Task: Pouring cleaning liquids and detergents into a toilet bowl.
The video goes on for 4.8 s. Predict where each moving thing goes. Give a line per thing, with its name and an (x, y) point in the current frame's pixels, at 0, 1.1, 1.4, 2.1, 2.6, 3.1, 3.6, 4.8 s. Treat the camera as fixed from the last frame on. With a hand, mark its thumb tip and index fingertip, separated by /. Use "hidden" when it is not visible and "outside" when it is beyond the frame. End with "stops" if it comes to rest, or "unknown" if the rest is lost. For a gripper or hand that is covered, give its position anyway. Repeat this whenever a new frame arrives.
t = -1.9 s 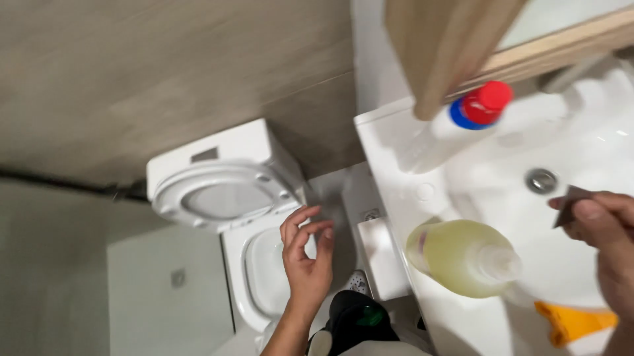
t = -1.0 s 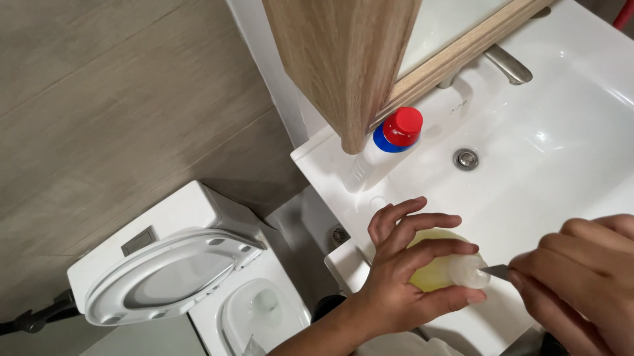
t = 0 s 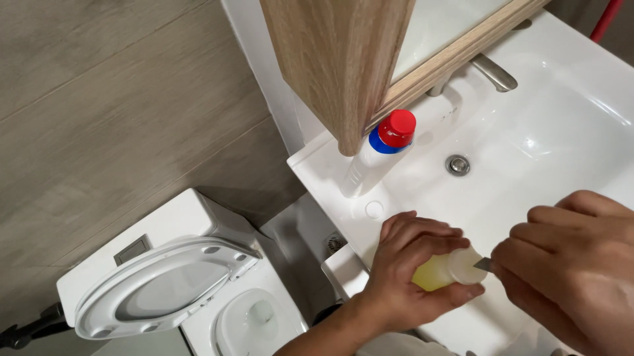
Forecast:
yellow cleaning liquid bottle: (441, 269) (462, 276) (460, 277) (448, 275) (443, 306) (434, 304) (456, 293) (449, 271)
small metal blade: (483, 265) (500, 271) hidden hidden hidden hidden (596, 295) hidden
left hand: (480, 298)/(463, 256) (500, 296)/(492, 258) (489, 300)/(486, 260) (482, 302)/(484, 265) (468, 340)/(482, 277) (462, 334)/(481, 289) (469, 329)/(496, 287) (382, 245)/(382, 230)
right hand: (508, 279)/(508, 270) (511, 270)/(538, 296) (499, 284)/(496, 286) (498, 292)/(502, 301) (494, 294)/(491, 311) (471, 327)/(494, 344) (613, 319)/(620, 341) (427, 323)/(491, 255)

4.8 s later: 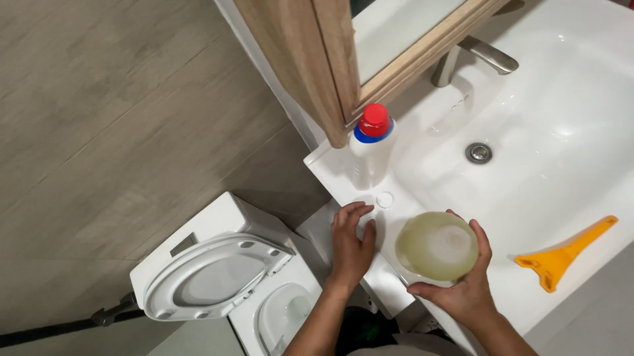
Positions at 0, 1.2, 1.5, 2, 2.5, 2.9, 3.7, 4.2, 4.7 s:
yellow cleaning liquid bottle: (436, 247) outside outside outside (303, 340) (308, 339) (298, 340) (300, 341) (288, 343)
left hand: (371, 224)/(371, 210) outside outside outside outside outside outside outside outside
right hand: (410, 293)/(467, 225) outside/(390, 348) outside/(399, 355) outside/(331, 350) outside/(311, 322) outside/(316, 323) outside/(305, 323) outside/(305, 322) (272, 346)/(291, 331)

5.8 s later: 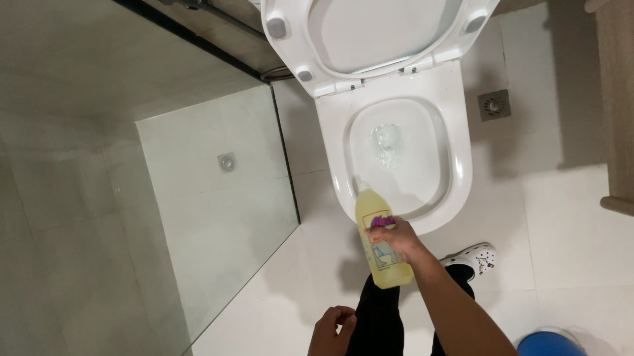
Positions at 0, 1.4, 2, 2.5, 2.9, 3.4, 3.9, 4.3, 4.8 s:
yellow cleaning liquid bottle: (381, 237) (392, 189) (396, 172) (420, 199) (401, 241) (392, 242) (394, 239) (396, 248) (397, 263)
left hand: (351, 316)/(351, 315) (348, 321)/(347, 320) (349, 328)/(347, 327) (349, 325)/(347, 323) (350, 325)/(349, 323) (351, 326)/(350, 322) (376, 258)/(374, 262) (394, 240)/(399, 244) (395, 251)/(393, 259)
right hand: (368, 232)/(375, 228) (376, 185)/(388, 180) (378, 171)/(398, 163) (409, 187)/(417, 190) (392, 227)/(398, 228) (378, 233)/(383, 232) (387, 222)/(391, 227) (394, 224)/(389, 242) (394, 236)/(392, 257)

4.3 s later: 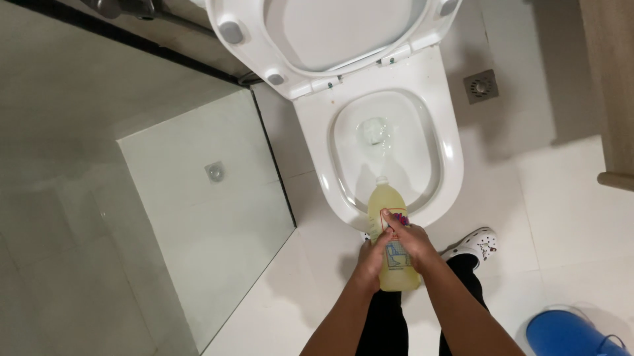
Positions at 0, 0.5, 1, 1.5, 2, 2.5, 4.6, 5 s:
yellow cleaning liquid bottle: (392, 237) (396, 252) (393, 257) (392, 257) (392, 255) (391, 254) outside hidden
left hand: (389, 230)/(395, 232) (391, 241)/(391, 249) (392, 250)/(390, 257) (389, 246)/(389, 255) (390, 245)/(388, 255) (387, 245)/(384, 256) outside unknown
right hand: (386, 214)/(385, 232) (389, 225)/(390, 246) (390, 234)/(391, 250) (386, 232)/(389, 252) (387, 231)/(391, 251) (385, 231)/(390, 253) outside unknown

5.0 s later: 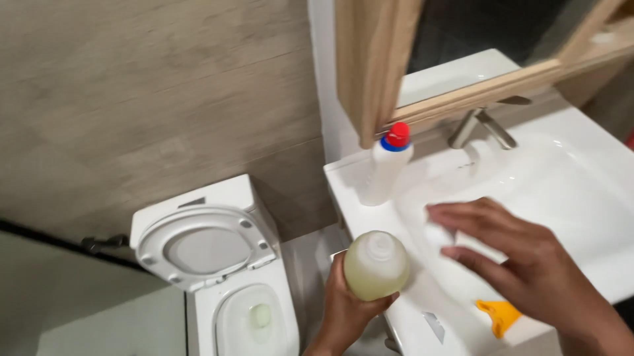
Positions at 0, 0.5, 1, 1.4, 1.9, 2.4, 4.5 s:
yellow cleaning liquid bottle: (375, 266) (407, 281) (409, 275) (409, 278) (411, 300) outside outside
small white bottle cap: (439, 235) (441, 274) (433, 263) (434, 258) outside outside outside
left hand: (398, 292)/(361, 253) (419, 310)/(398, 263) (416, 310)/(399, 259) (417, 307)/(402, 260) (413, 325)/(414, 284) outside unknown
right hand: (449, 242)/(440, 202) (419, 291)/(439, 277) (398, 269)/(453, 263) (409, 256)/(443, 257) (465, 331)/(487, 307) outside outside

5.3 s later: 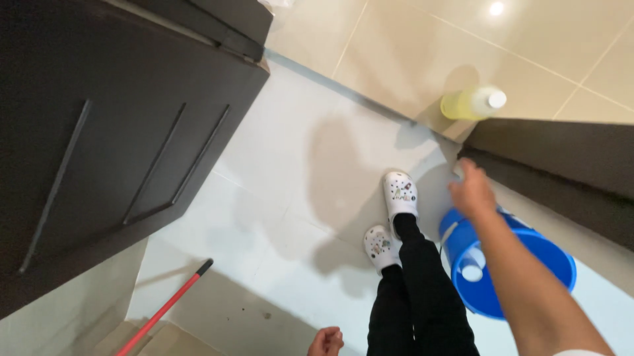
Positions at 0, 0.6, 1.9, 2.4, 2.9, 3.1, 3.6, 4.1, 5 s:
white cleanser bottle with blue lettering: (474, 261) (474, 261) (483, 236) outside outside outside outside outside outside
wide white screw cap: (472, 273) (472, 273) (497, 261) outside outside hidden hidden hidden outside
left hand: (341, 333)/(338, 329) (340, 337)/(335, 335) (368, 295)/(362, 285) outside outside unknown
right hand: (450, 184)/(467, 158) (485, 258)/(493, 251) (482, 260)/(511, 250) unknown

